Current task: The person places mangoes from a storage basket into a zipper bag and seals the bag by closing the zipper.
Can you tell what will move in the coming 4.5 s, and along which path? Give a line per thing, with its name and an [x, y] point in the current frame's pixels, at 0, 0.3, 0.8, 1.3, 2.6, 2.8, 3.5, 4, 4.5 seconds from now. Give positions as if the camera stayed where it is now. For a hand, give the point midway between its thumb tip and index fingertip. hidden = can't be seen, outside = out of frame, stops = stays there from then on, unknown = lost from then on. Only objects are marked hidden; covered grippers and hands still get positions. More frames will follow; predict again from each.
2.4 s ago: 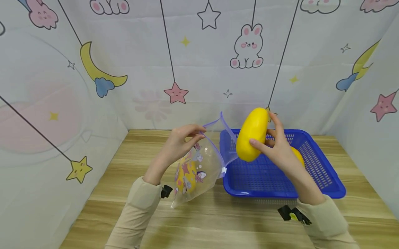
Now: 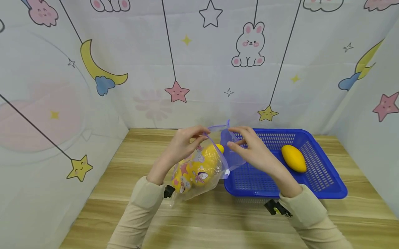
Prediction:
right hand: [224, 136] [232, 135] [239, 139] [246, 142] [261, 151] [265, 151] [275, 150] [279, 152] [279, 152]

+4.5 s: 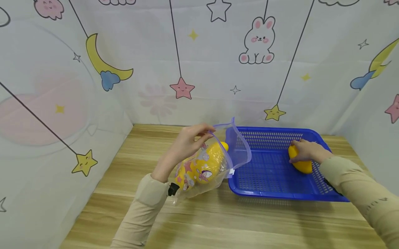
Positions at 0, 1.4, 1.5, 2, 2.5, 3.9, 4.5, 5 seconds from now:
yellow mango: [300, 160] [302, 161] [302, 161] [303, 165] [298, 166] [281, 161] [277, 155] [272, 149]
right hand: [286, 152] [285, 155] [286, 156] [287, 160] [282, 159] [269, 152] [267, 146] [264, 140]

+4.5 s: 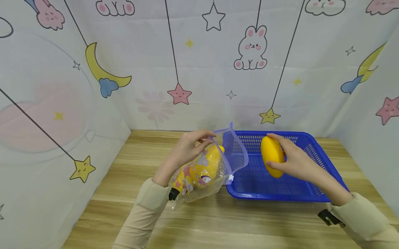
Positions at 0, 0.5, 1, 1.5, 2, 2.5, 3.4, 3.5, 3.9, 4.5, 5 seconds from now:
large yellow mango: [208, 165] [209, 165] [209, 164] [209, 165] [209, 166] [206, 168] [202, 174] stops
yellow mango: [272, 156] [267, 151] [252, 145] [237, 150] [232, 155] [228, 157] [215, 161] stops
right hand: [263, 148] [259, 142] [248, 137] [233, 143] [228, 150] [226, 152] [233, 147] [235, 145] [237, 136] [229, 135] [229, 135]

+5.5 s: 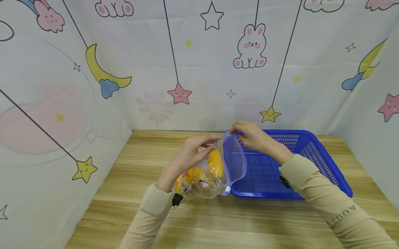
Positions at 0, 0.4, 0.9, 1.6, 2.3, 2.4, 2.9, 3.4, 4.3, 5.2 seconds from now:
clear printed zipper bag: [209, 169] [209, 171] [208, 172] [207, 172] [206, 172] [206, 171] [204, 170] [202, 166] [197, 161] [193, 159]
yellow mango: [181, 182] [182, 184] [182, 181] [182, 178] [182, 178] [182, 178] [180, 178] [178, 176] [178, 178] [176, 174]
left hand: [215, 144] [212, 151] [211, 164] [216, 187] [218, 198] [217, 198] [211, 196] [196, 185] [167, 161] [152, 141]

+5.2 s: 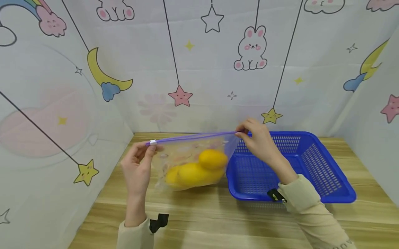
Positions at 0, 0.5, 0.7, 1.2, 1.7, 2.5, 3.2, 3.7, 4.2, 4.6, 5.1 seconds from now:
large yellow mango: [199, 174] [199, 175] [198, 176] [197, 177] [195, 177] [202, 176] [208, 176] [210, 175] [202, 177] [196, 178] [189, 180]
yellow mango: [213, 159] [212, 161] [211, 162] [210, 163] [205, 162] [212, 163] [210, 162] [210, 162] [211, 162] stops
right hand: [232, 133] [235, 139] [235, 141] [231, 140] [199, 144] [156, 146] [151, 148] [152, 148] [155, 147] [159, 146] [162, 146]

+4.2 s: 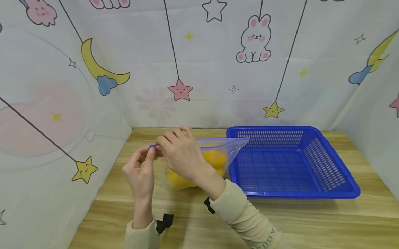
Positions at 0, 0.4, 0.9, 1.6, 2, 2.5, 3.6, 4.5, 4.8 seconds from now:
large yellow mango: [205, 175] [199, 176] [191, 178] [192, 176] [193, 176] [194, 176] stops
yellow mango: [214, 159] [215, 158] [217, 159] [219, 157] [220, 157] [222, 157] hidden hidden [199, 159]
right hand: [156, 144] [160, 143] [162, 143] [168, 143] [171, 143] [174, 143] [181, 142] [186, 141] [189, 141]

